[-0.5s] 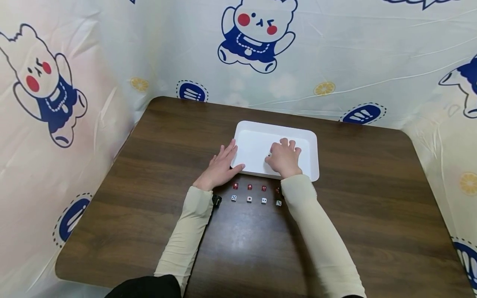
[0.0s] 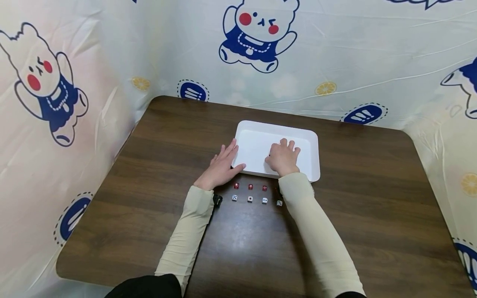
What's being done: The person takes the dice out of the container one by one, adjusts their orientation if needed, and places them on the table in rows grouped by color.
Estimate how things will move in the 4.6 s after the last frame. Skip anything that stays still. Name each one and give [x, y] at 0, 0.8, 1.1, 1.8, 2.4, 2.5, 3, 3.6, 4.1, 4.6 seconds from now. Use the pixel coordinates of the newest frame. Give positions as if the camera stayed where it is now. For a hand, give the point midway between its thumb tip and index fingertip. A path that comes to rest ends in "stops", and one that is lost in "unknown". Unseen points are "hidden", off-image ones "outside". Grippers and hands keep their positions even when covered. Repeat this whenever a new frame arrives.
white die: [270, 156] [270, 157] [270, 157] [271, 157] [272, 156] [272, 155] [276, 154] [281, 156] [284, 158] [287, 161]
right hand: [264, 158] [264, 158] [264, 158] [267, 159] [266, 157] [266, 156] [270, 156] [274, 157] [277, 160] [281, 163]

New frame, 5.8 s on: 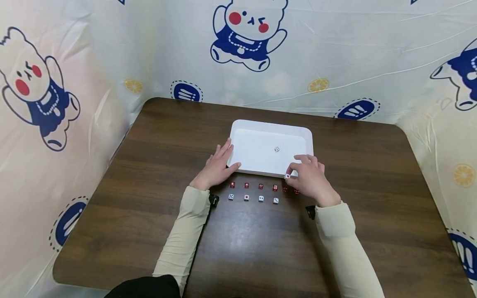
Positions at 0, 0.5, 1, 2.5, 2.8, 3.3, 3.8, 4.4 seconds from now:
white die: [288, 176] [289, 184] [287, 193] [287, 201] stops
right hand: [281, 179] [282, 188] [281, 196] [280, 204] stops

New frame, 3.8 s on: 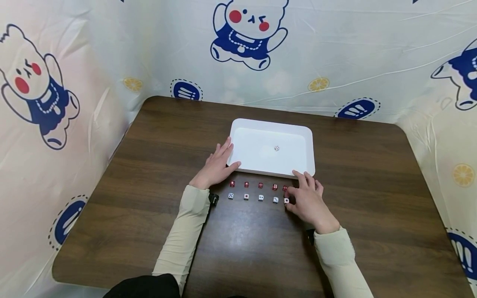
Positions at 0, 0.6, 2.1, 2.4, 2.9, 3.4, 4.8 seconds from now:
right hand: [280, 204] [280, 203] [281, 157] [277, 151] [273, 149] [271, 148] [272, 153]

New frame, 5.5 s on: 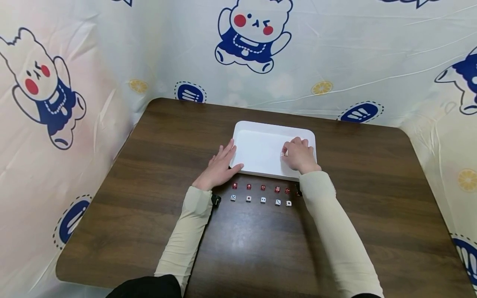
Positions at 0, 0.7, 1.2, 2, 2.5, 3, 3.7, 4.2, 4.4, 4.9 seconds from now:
white die: [284, 154] [291, 154] [296, 154] [299, 158] [301, 164] [302, 172] [304, 181] [304, 190] [302, 193] [302, 199]
right hand: [277, 156] [284, 155] [289, 156] [294, 162] [296, 167] [297, 175] [297, 184] [298, 192] [296, 195] [297, 202]

